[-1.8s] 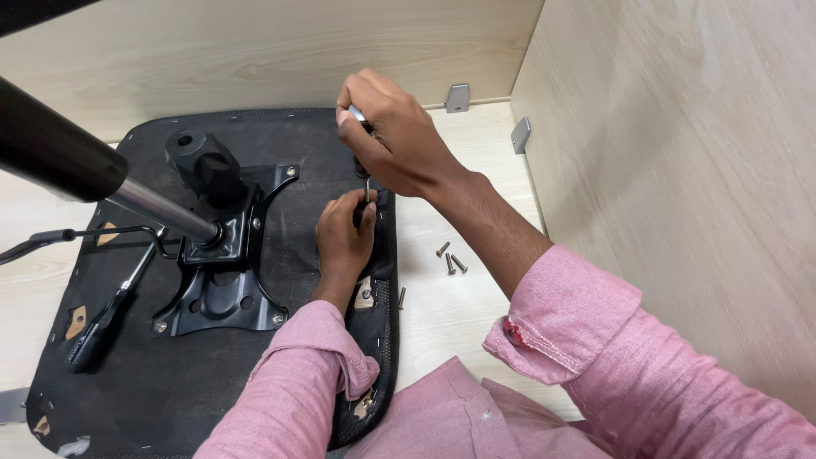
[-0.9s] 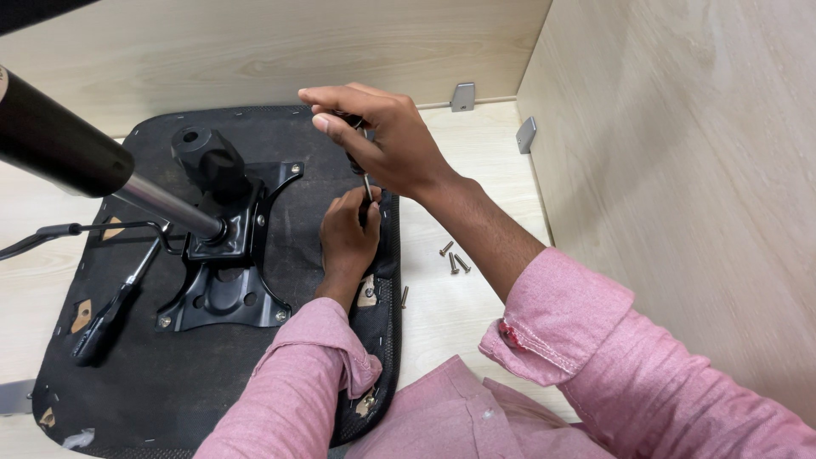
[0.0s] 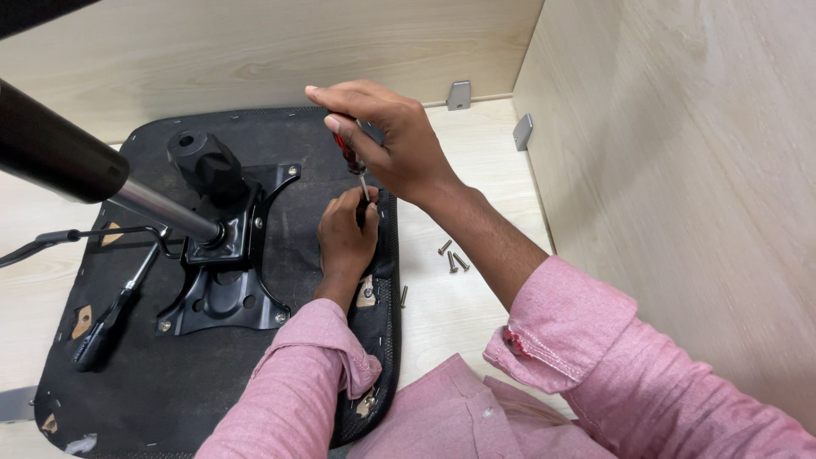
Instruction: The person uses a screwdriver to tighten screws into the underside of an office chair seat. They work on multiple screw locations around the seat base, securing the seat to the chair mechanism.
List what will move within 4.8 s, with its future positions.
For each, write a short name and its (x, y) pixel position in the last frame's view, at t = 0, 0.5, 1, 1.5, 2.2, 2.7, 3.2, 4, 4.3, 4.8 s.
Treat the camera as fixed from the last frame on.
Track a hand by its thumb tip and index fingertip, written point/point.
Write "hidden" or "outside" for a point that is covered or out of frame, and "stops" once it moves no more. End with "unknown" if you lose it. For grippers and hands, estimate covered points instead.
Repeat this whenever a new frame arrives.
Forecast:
right hand: (326, 119)/(307, 94) (347, 111)/(326, 85) (337, 113)/(319, 92) (339, 113)/(323, 96) (334, 115)/(335, 106) (336, 119)/(330, 110) (336, 117)/(331, 109) (330, 135)/(337, 125) (347, 125)/(337, 107) (353, 113)/(335, 92)

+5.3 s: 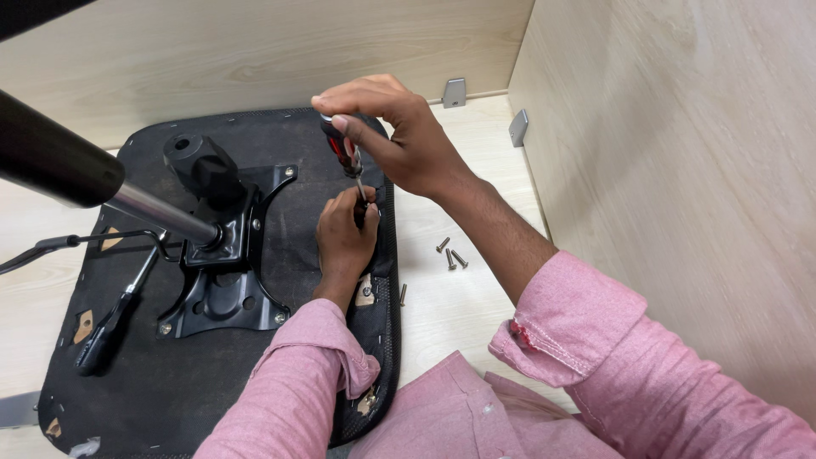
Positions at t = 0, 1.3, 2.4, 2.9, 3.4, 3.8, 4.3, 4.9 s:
left hand: (373, 209)/(370, 198) (376, 216)/(363, 196) (368, 208)/(363, 190) (365, 209)/(365, 194) (369, 213)/(355, 193) (368, 212)/(349, 184) (367, 215)/(354, 186) (368, 213)/(365, 191)
right hand: (334, 127)/(321, 110) (335, 142)/(327, 115) (321, 136)/(302, 120) (325, 140)/(309, 122) (330, 142)/(319, 125) (334, 145)/(323, 129) (328, 142)/(322, 129) (324, 135)/(332, 119)

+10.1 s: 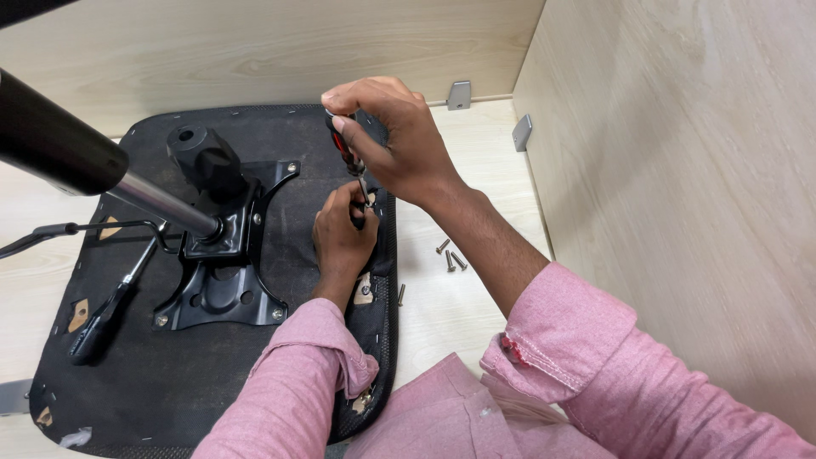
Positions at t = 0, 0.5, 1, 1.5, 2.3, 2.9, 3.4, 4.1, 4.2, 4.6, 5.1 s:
right hand: (336, 120)/(330, 114) (341, 120)/(337, 109) (334, 126)/(338, 115) (338, 131)/(328, 120) (333, 129)/(343, 118) (345, 121)/(335, 110) (337, 140)/(328, 126) (333, 133)/(338, 123) (333, 137)/(336, 123) (331, 130)/(341, 116) (326, 134)/(329, 118)

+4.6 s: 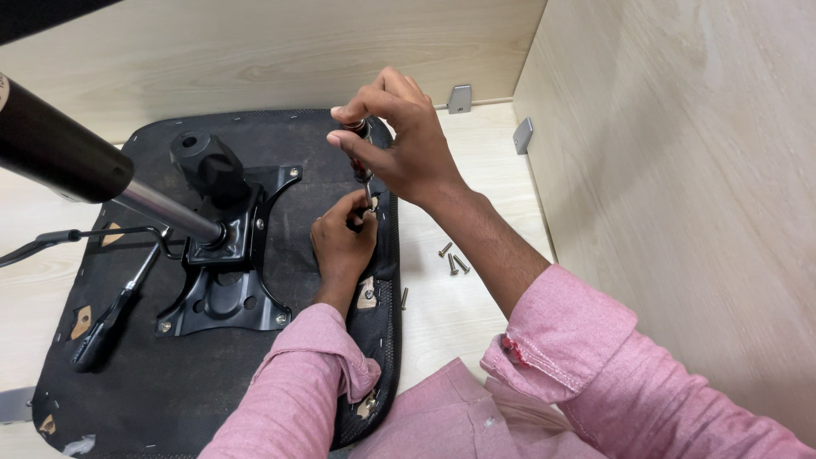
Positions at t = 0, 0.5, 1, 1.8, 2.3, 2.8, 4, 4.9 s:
right hand: (332, 138)/(342, 124) (327, 142)/(330, 125) (330, 139)/(338, 125) (340, 119)/(343, 117) (339, 131)/(339, 117) (340, 129)/(341, 121) (335, 163)/(315, 132) (341, 167)/(319, 123)

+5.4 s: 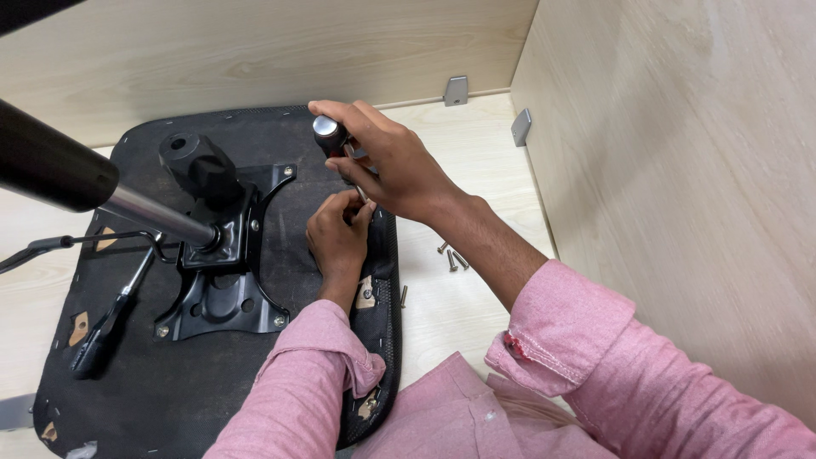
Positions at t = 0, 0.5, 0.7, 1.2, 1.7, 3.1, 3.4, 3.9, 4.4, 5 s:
red and black screwdriver: (343, 161) (367, 154) (364, 153) (351, 157) (354, 153) (350, 159) (343, 162) (348, 165) stops
right hand: (328, 168)/(311, 107) (350, 149)/(349, 104) (349, 148)/(340, 100) (329, 154)/(316, 109) (331, 148)/(326, 106) (322, 97)/(347, 151) (313, 96)/(329, 155) (306, 133)/(253, 99) (287, 73)/(290, 115) (308, 64)/(304, 105)

